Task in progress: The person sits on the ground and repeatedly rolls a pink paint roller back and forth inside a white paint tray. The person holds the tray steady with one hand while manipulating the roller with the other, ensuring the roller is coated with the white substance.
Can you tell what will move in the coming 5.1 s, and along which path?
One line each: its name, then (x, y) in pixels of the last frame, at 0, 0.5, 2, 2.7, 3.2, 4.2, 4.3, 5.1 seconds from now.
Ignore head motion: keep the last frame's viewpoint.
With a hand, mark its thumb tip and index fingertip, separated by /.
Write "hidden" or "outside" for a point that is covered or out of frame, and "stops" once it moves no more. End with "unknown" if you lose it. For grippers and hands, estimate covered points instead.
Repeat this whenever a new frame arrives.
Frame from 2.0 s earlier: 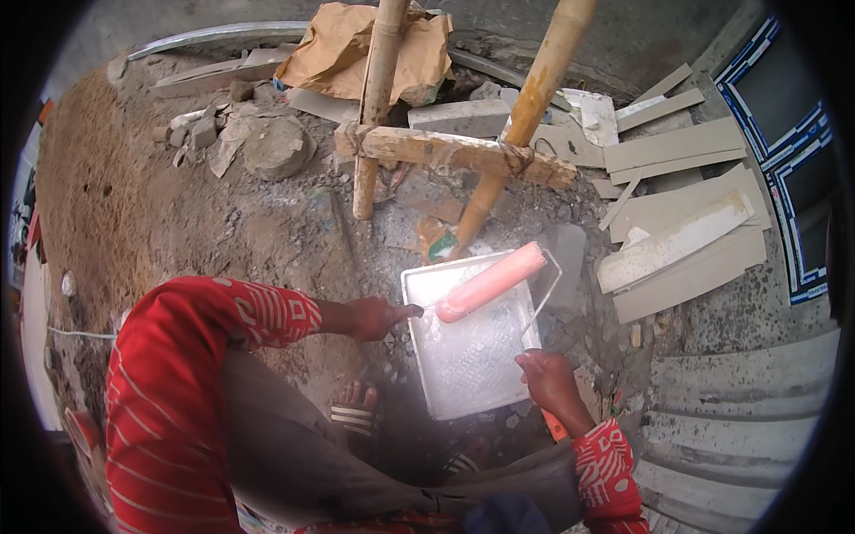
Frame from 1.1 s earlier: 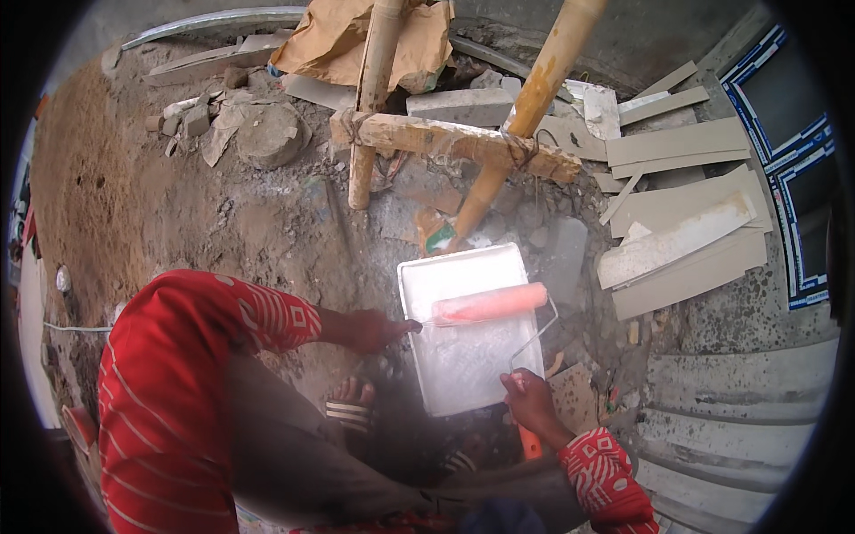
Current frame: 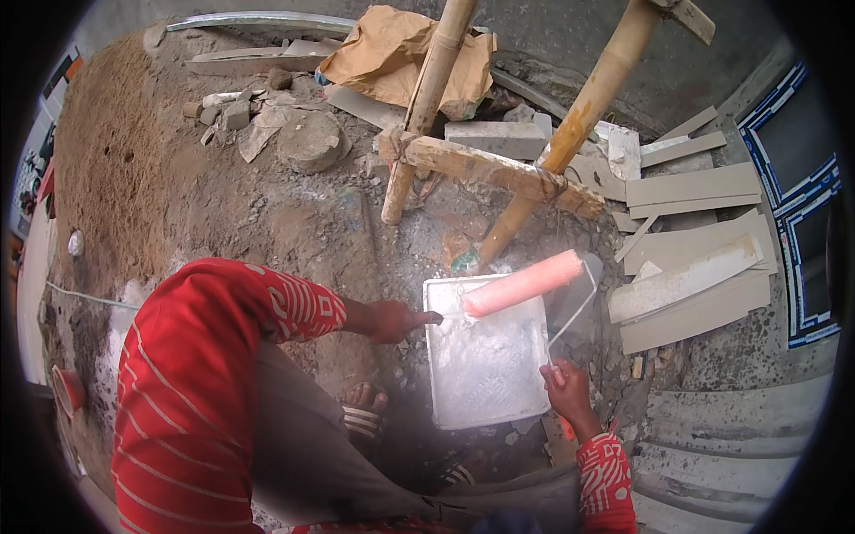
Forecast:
pink paint roller with orange handle: (522, 284) (513, 290) (492, 299) (501, 293) (509, 299) (484, 296) (485, 296) (488, 321)
water hose with white pipe nozzle: (399, 320) (398, 316) (406, 310) (411, 304) (423, 302) (433, 314) (433, 315) (401, 310)
left hand: (418, 330)/(439, 318) (417, 326)/(443, 313) (424, 321)/(443, 308) (418, 316)/(448, 300) (421, 315)/(446, 301) (424, 322)/(441, 312) (424, 323)/(445, 311) (409, 318)/(446, 303)
right hand: (542, 371)/(550, 366) (537, 374)/(547, 369) (522, 380)/(530, 378) (531, 378)/(547, 370) (562, 369)/(566, 359) (549, 371)/(553, 357) (546, 372)/(553, 358) (561, 372)/(564, 368)

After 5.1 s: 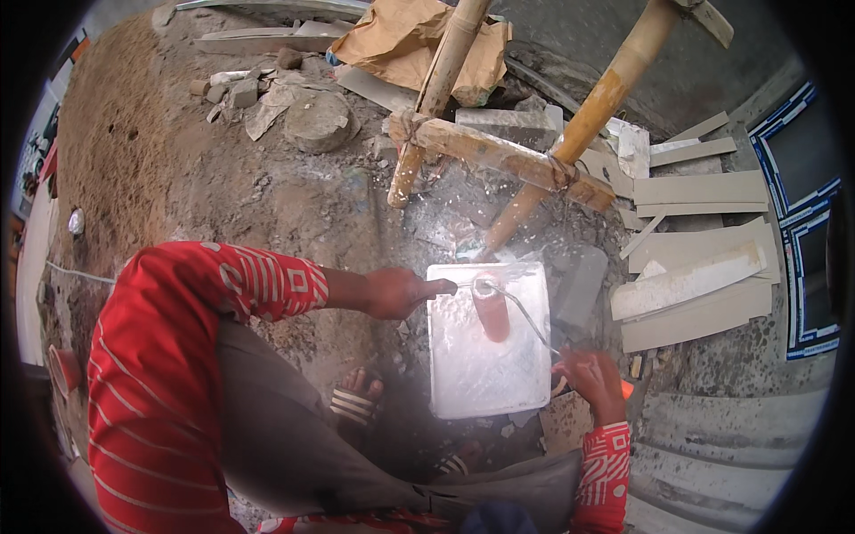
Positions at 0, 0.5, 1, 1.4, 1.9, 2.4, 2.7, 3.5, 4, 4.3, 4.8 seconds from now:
pink paint roller with orange handle: (492, 310) (500, 303) (503, 302) (508, 301) (515, 283) (564, 267) (606, 277) (627, 265) (668, 246) (681, 258) (606, 282)
white paint tray: (489, 340) (489, 340) (489, 340) (489, 340) (489, 340) (489, 340) (488, 335) (495, 301) (543, 284) (526, 307) (518, 312)
water hose with white pipe nozzle: (410, 290) (409, 293) (409, 287) (414, 289) (409, 287) (393, 270) (365, 295) stops
left hand: (412, 302)/(451, 289) (414, 305)/(454, 290) (418, 299)/(451, 285) (429, 303)/(453, 286) (418, 299)/(442, 284) (399, 283)/(426, 262) (435, 373)/(413, 364) (427, 340)/(425, 328) (471, 335)/(482, 338) (461, 345)/(475, 349) (433, 283)/(411, 263)
right hand: (563, 366)/(567, 362) (564, 362)/(570, 358) (564, 367)/(570, 356) (567, 366)/(569, 357) (554, 358)/(560, 359) (579, 349)/(578, 357) (603, 337)/(597, 346) (638, 325)/(624, 328) (677, 332)/(662, 340) (688, 335)/(672, 342) (613, 372)/(609, 378)

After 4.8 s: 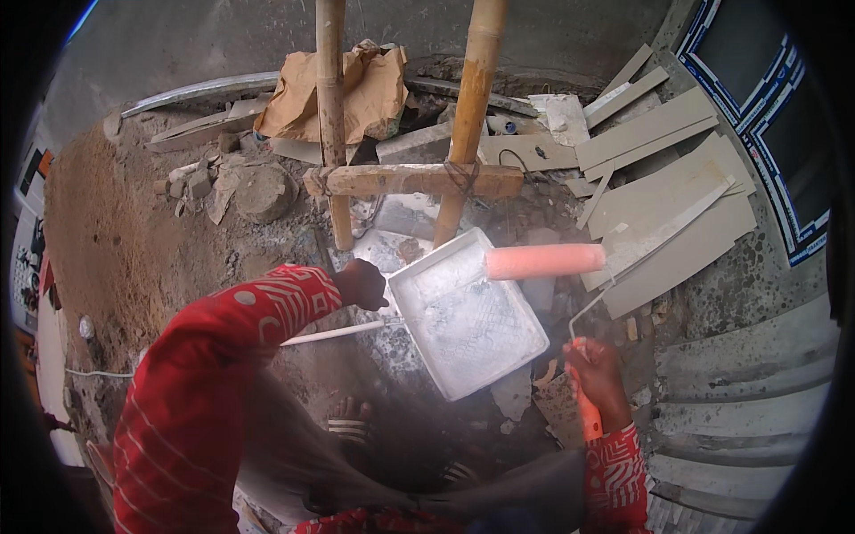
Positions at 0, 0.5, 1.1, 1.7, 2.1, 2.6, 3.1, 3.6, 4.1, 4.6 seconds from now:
pink paint roller with orange handle: (544, 260) (491, 311) (442, 332) (448, 336) (449, 338) (448, 319) stops
water hose with white pipe nozzle: (334, 332) (334, 332) (334, 332) (348, 355) (319, 353) (328, 364) (343, 364) (347, 368) (316, 367) (340, 350)
left hand: (386, 308)/(365, 295) (426, 386)/(416, 386) (386, 350)/(374, 330) (375, 362)/(395, 350) (375, 357)/(399, 344) (383, 345)/(392, 347) (430, 360)/(423, 366) (417, 347)/(409, 354) (372, 349)/(383, 344) (370, 347)/(380, 336)
right hand: (567, 348)/(567, 355) (520, 388)/(522, 394) (457, 403)/(466, 401) (460, 396)/(471, 395) (448, 407)/(465, 401) (350, 356)/(353, 356) (361, 349)/(355, 357) (361, 350)/(356, 357) (355, 395)/(367, 395) (456, 415)/(473, 409)

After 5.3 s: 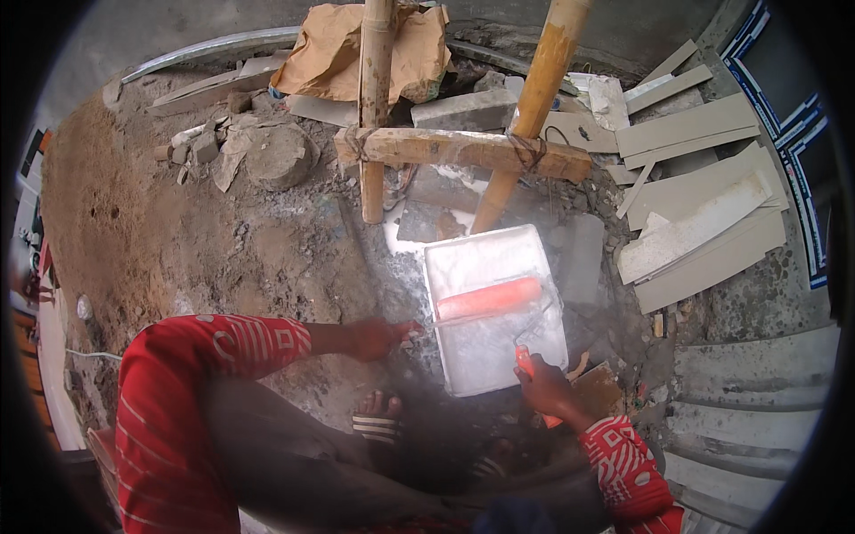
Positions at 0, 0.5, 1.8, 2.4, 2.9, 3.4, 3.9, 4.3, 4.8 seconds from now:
pink paint roller with orange handle: (489, 299) (487, 297) (491, 284) (499, 316) (496, 310) (498, 321) (496, 318) (494, 313) (494, 297)
water hose with white pipe nozzle: (377, 338) (386, 354) (385, 348) (377, 352) (368, 347) (372, 349) (374, 352) (376, 356) (369, 344)
left hand: (396, 344)/(417, 328) (406, 361)/(426, 347) (398, 357)/(419, 335) (396, 358)/(412, 342) (386, 352)/(404, 334) (398, 353)/(408, 343) (396, 357)/(409, 345) (400, 361)/(415, 348) (384, 350)/(406, 334)
right hand: (517, 372)/(531, 368) (512, 372)/(528, 370) (513, 350)/(521, 350) (527, 388)/(534, 381) (527, 382)/(536, 372) (533, 394)/(541, 377) (530, 398)/(543, 385) (519, 407)/(532, 394) (459, 310)/(456, 300)

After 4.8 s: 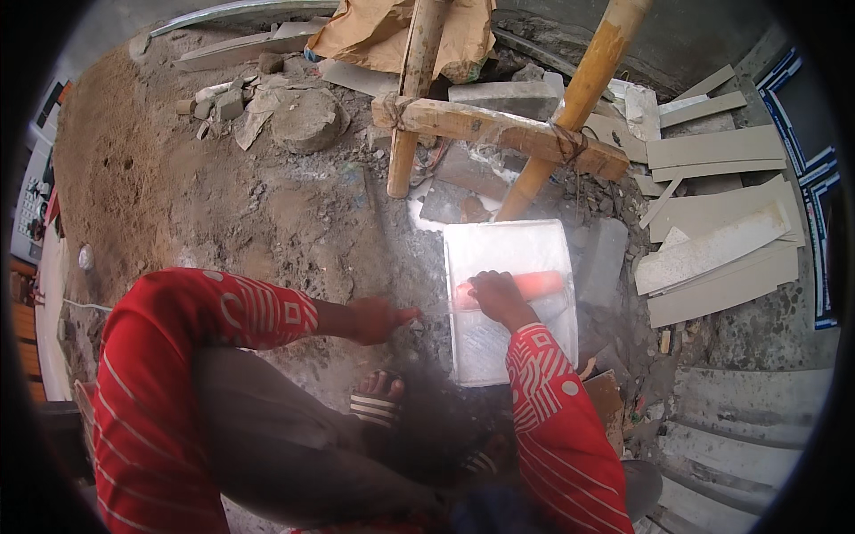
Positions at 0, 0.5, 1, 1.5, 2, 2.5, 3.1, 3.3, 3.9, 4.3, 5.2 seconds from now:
pink paint roller with orange handle: (512, 288) (513, 299) (511, 302) (510, 302) (510, 303) (507, 296) (507, 303) (512, 302) (514, 299) (517, 304) (520, 313)
right hand: (476, 296)/(474, 286) (468, 314)/(469, 296) (474, 298)/(471, 298) (469, 300)/(464, 298) (483, 288)/(484, 290) (492, 321)/(502, 288) (484, 289)/(495, 282) (498, 307)/(491, 291) (506, 310)/(500, 283) (517, 319)/(520, 297) (496, 320)/(503, 299)

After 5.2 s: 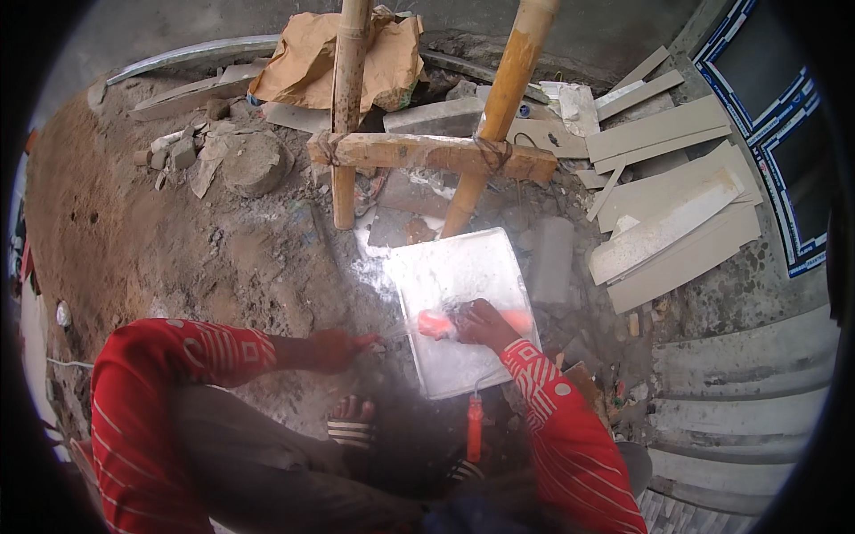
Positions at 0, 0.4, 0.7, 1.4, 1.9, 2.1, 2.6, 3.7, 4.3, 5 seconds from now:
pink paint roller with orange handle: (474, 323) (471, 340) (473, 342) (473, 349) (478, 345) stops
water hose with white pipe nozzle: (338, 348) (343, 362) (342, 359) (343, 361) (337, 353) (327, 365) (325, 357) (345, 361) (326, 377) (329, 379)
left hand: (360, 350)/(375, 336) (366, 369)/(382, 356) (358, 366)/(379, 351) (358, 369)/(378, 356) (357, 363)/(374, 349) (354, 371)/(367, 363) (354, 363)/(365, 353) (377, 368)/(399, 352) (388, 374)/(406, 366) (405, 372)/(413, 369)
right hand: (451, 333)/(455, 313) (446, 348)/(438, 328) (433, 357)/(441, 322) (447, 326)/(440, 315) (499, 325)/(497, 315) (497, 367)/(496, 335) (433, 339)/(420, 324) (483, 366)/(478, 334) (500, 365)/(496, 337) (493, 368)/(493, 329)

